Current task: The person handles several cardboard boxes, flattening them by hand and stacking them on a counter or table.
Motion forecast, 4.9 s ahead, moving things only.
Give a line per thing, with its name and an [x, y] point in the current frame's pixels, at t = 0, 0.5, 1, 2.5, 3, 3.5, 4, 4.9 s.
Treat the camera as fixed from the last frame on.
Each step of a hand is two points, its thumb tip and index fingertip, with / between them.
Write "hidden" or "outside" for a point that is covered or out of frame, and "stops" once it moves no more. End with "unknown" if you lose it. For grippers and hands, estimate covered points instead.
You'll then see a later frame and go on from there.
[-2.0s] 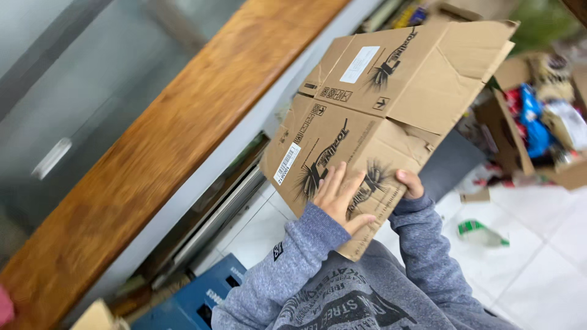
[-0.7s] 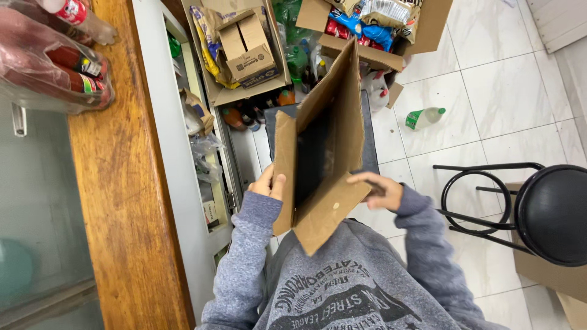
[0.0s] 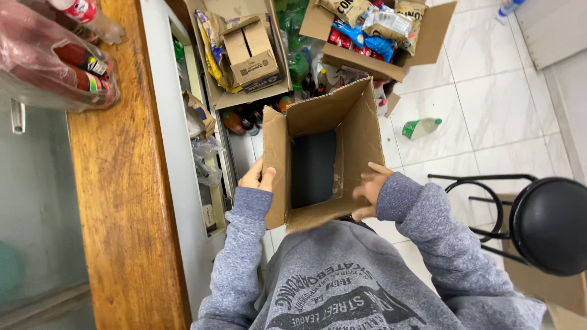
brown Topline cardboard box: [323, 156] [341, 148] [339, 146] [345, 150] [339, 149] [334, 148] stops
left hand: [273, 168]/[270, 153] [298, 164]/[286, 142] [326, 193]/[318, 183] [341, 115]/[337, 105] [339, 110]/[334, 110] [340, 143]/[340, 131] [331, 138]/[309, 130] [303, 148]/[280, 127]
right hand: [353, 223]/[355, 196] [351, 177]/[350, 159] [352, 182]/[337, 153] [387, 137]/[372, 112] [355, 156]/[343, 138] [335, 167]/[334, 144] [332, 177]/[338, 178] [367, 137]/[378, 123]

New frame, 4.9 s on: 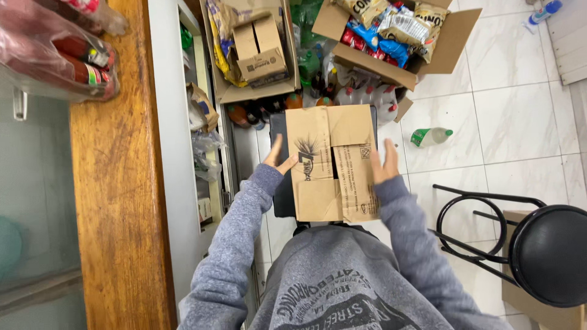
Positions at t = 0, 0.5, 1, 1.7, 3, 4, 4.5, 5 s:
brown Topline cardboard box: [332, 163] [337, 142] [330, 133] [335, 165] [332, 170] [328, 170] [322, 178] [320, 177]
left hand: [300, 157]/[279, 132] [274, 139]/[288, 144] [308, 204]/[288, 164] [314, 225]/[307, 202] [349, 205]/[337, 171] [343, 134]/[333, 143] [310, 188]/[324, 171] [301, 187]/[303, 168]
right hand: [367, 153]/[380, 139] [408, 145]/[375, 130] [369, 174]/[366, 173] [359, 144]/[380, 103] [355, 151]/[365, 116] [335, 171]/[330, 160] [333, 200]/[326, 175] [314, 203]/[313, 194]

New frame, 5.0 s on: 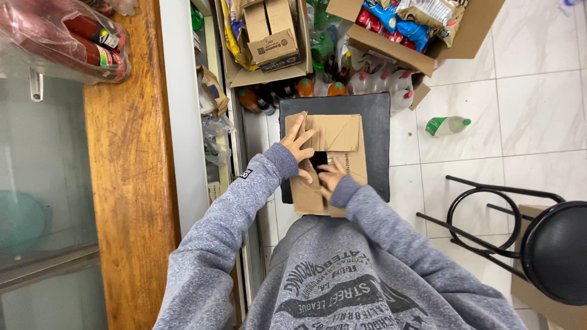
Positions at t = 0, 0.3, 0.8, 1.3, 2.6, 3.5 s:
brown Topline cardboard box: [326, 164] [331, 162] [326, 161] [346, 155] [186, 125] [94, 123]
left hand: [306, 174]/[309, 154] [319, 171]/[310, 148] [315, 170]/[320, 143] [303, 158]/[294, 151] [131, 204]/[107, 185] [58, 180]/[15, 184]
right hand: [319, 190]/[319, 181] [328, 186]/[337, 191] [323, 207]/[330, 201] [346, 172]/[381, 132] [251, 125]/[251, 112] [174, 118]/[192, 112]

